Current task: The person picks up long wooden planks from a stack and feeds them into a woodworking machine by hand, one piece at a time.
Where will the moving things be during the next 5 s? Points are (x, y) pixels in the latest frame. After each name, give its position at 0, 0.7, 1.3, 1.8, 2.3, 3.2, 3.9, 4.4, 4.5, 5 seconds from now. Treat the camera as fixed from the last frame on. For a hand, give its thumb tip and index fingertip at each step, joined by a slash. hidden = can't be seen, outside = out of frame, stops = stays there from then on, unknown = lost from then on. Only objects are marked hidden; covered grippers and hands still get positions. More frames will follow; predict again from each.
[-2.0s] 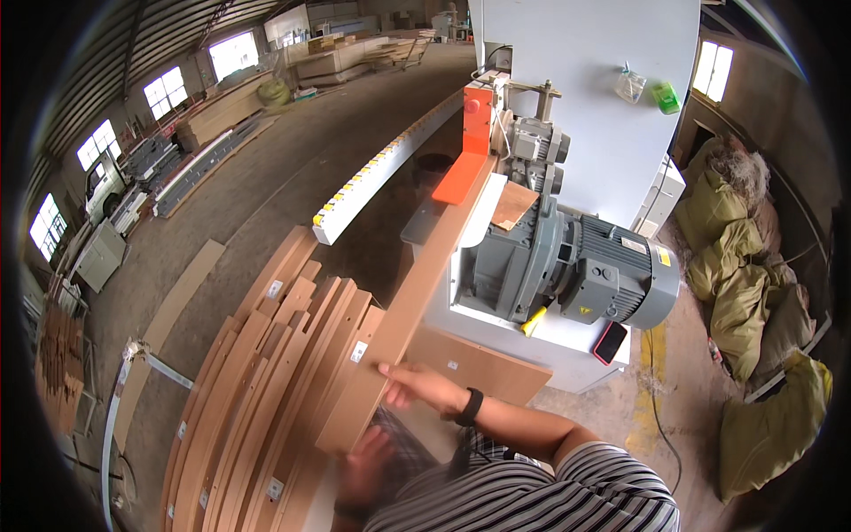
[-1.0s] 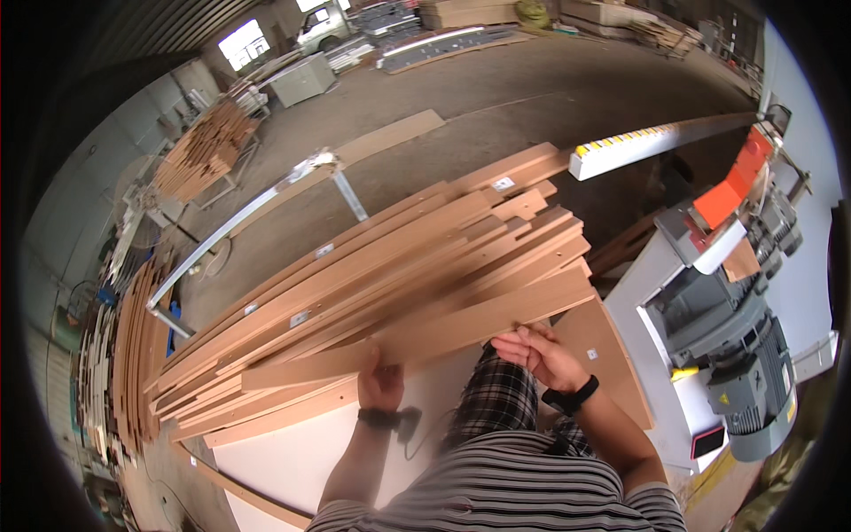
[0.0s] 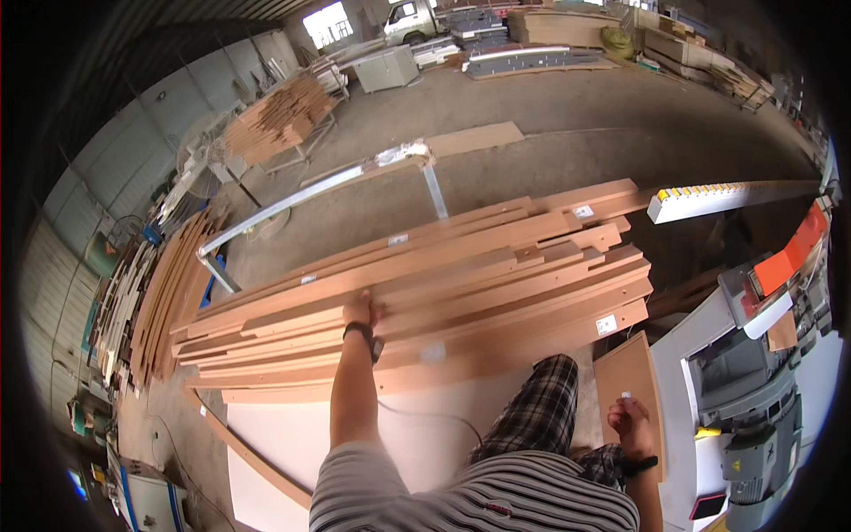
long wooden plank: (375, 287) (518, 278) stops
long labeled wooden plank: hidden hidden hidden hidden hidden (769, 295) (769, 295) (769, 312) (768, 311) (773, 319)
left hand: (367, 283)/(376, 297) (617, 321)/(605, 316) (617, 325)/(606, 319) (615, 329)/(607, 321) (617, 334)/(607, 328) (599, 335)/(596, 335) (570, 361)/(566, 356) (515, 393)/(514, 391) (515, 395)/(514, 394) (560, 400)/(561, 397)
right hand: (629, 400)/(623, 401) (551, 412)/(560, 371) (552, 420)/(570, 372) (547, 430)/(559, 383) (556, 424)/(572, 375) (562, 417)/(571, 372) (576, 415)/(571, 401) (739, 322)/(723, 326) (730, 317)/(714, 322) (690, 348)/(665, 351)

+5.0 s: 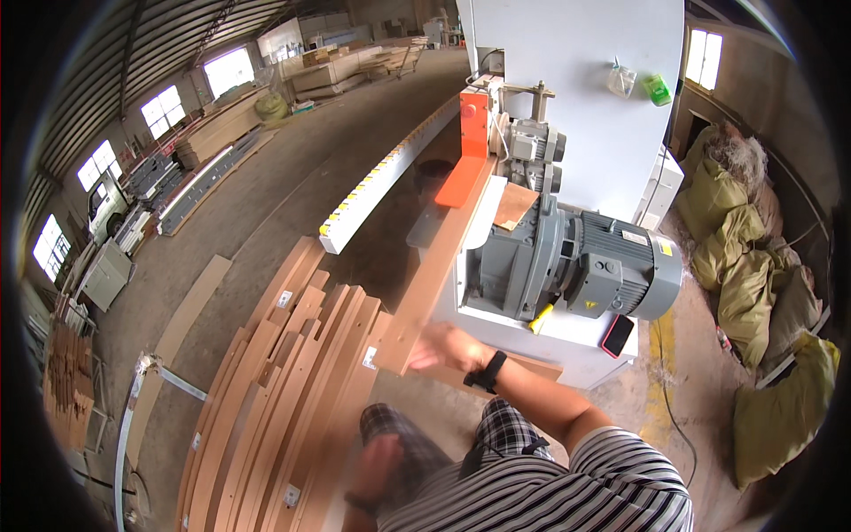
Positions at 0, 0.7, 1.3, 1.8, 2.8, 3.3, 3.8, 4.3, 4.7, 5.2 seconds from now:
long labeled wooden plank: (451, 230) (424, 285) (399, 339) (389, 357) (364, 404) (329, 439) (262, 483) (199, 480) (205, 451) (205, 451)
left hand: (391, 442)/(394, 437) (348, 475)/(345, 460) (364, 514)/(351, 487) (369, 502)/(353, 463) outside/(313, 504) (305, 524)/(299, 501) (261, 510)/(258, 504) (211, 507)/(216, 508) (258, 488)/(244, 485) outside
right hand: (424, 316)/(408, 338) (406, 331)/(398, 348) (420, 306)/(409, 321) (418, 325)/(407, 341) (427, 292)/(413, 296) (420, 308)/(409, 308) (360, 347)/(355, 352) (402, 363)/(400, 371) (455, 366)/(454, 370) (489, 413)/(491, 412)

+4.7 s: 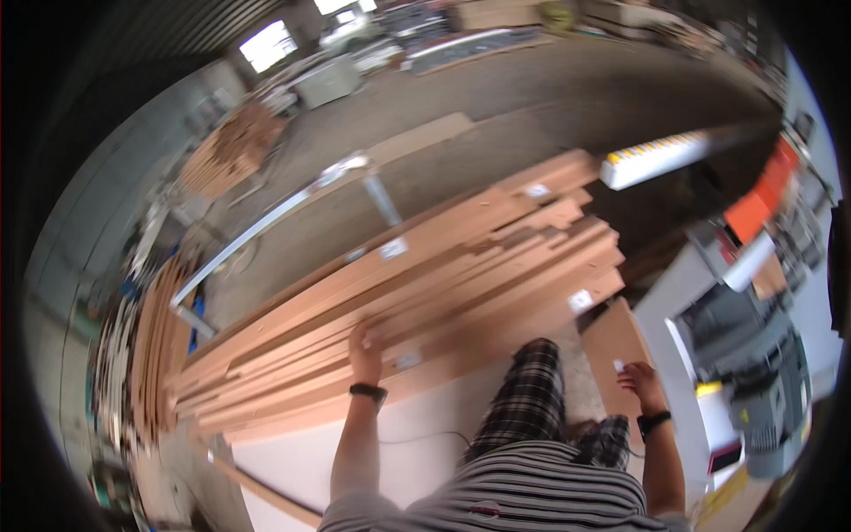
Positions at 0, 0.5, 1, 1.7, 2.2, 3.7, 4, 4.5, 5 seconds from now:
long wooden plank: hidden hidden (789, 269) (789, 269) (789, 269) (720, 316) (724, 326) (694, 340) (689, 344)
left hand: (379, 331)/(367, 320) outside/(470, 502) outside outside outside (556, 403)/(563, 381) (518, 385)/(551, 395) (502, 384)/(543, 392) (507, 385)/(545, 393)
right hand: (630, 365)/(625, 366) (604, 422)/(605, 422) (610, 419)/(609, 416) (621, 402)/(620, 402) (724, 294)/(704, 297) (620, 345)/(591, 366) (620, 337)/(593, 363) (646, 325)/(623, 341) (644, 328)/(627, 340)

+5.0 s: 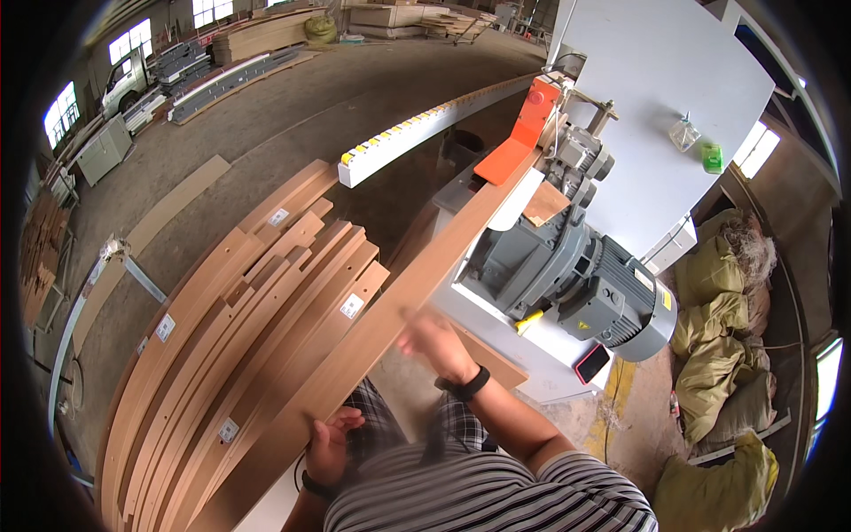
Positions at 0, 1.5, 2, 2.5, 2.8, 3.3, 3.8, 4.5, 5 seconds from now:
long wooden plank: (376, 329) (239, 429) (213, 452) (230, 445) (247, 440) stops
left hand: (308, 418)/(351, 409) (194, 507)/(194, 493) (194, 488)/(208, 491) (202, 486)/(205, 479) (210, 485)/(220, 488) (209, 483)/(225, 480) (213, 494)/(220, 493) (212, 475)/(224, 483) (226, 480)/(227, 479)
right hand: (413, 307)/(403, 326) (404, 275)/(392, 272) (370, 335)/(363, 343) (406, 343)/(400, 349) (420, 350)/(414, 357) (425, 360)/(420, 366) (428, 361)/(425, 366) (431, 365)/(429, 371) (430, 344)/(426, 353)

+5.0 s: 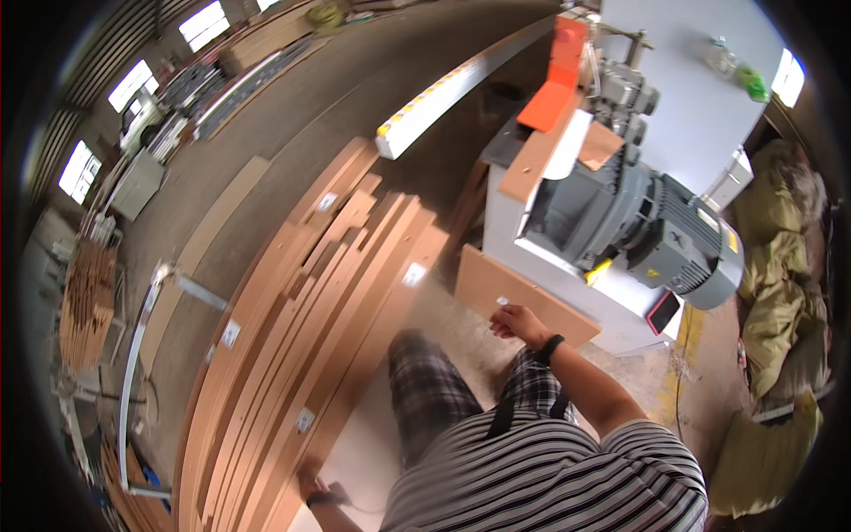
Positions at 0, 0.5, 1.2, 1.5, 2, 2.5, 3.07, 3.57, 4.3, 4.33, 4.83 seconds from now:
short labeled wooden plank: (539, 149) (543, 172) (521, 218) (450, 290) (339, 394) (322, 447) (327, 486) (343, 468) hidden hidden hidden
left hand: (306, 463)/(307, 461) (353, 437)/(350, 428) (429, 396)/(427, 381) (388, 409)/(393, 370) (307, 463)/(309, 458) (321, 443)/(320, 438) (310, 493)/(332, 497) (322, 444)/(335, 445) (329, 447)/(336, 440) stops
right hand: (503, 306)/(500, 315) (514, 202)/(506, 220) (468, 295)/(461, 310) (412, 359)/(408, 370) (448, 295)/(440, 296) (465, 326)/(461, 330) (490, 336)/(487, 341) (497, 345)/(495, 350) (520, 349)/(521, 350) (520, 349)/(522, 349) (546, 205)/(531, 222)

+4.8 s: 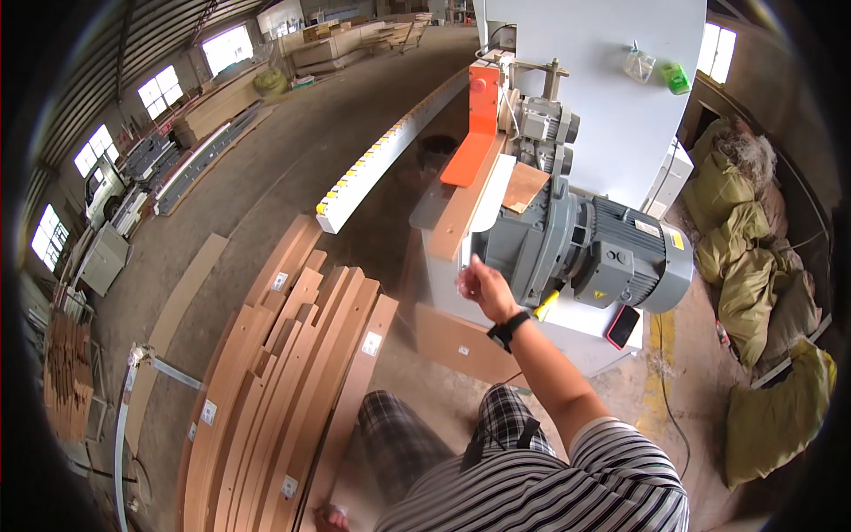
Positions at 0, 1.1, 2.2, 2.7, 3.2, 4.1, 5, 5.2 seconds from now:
short labeled wooden plank: (461, 206) (415, 298) (312, 528) (325, 515) (327, 504) stops
wooden plank: hidden hidden hidden hidden hidden (465, 185) (467, 204) (444, 219)
left hand: (318, 510)/(323, 502) (365, 438)/(360, 417) outside (315, 522)/(312, 526) (310, 521)/(296, 520) (319, 527)/(304, 529) (305, 511)/(305, 507) (309, 500)/(308, 494)
right hand: (476, 256)/(465, 275) (393, 389)/(389, 410) (426, 379)/(423, 385) (501, 380)/(502, 372) (490, 412)/(492, 399) (485, 414)/(486, 402) (461, 227)/(457, 254) (446, 249)/(435, 268)

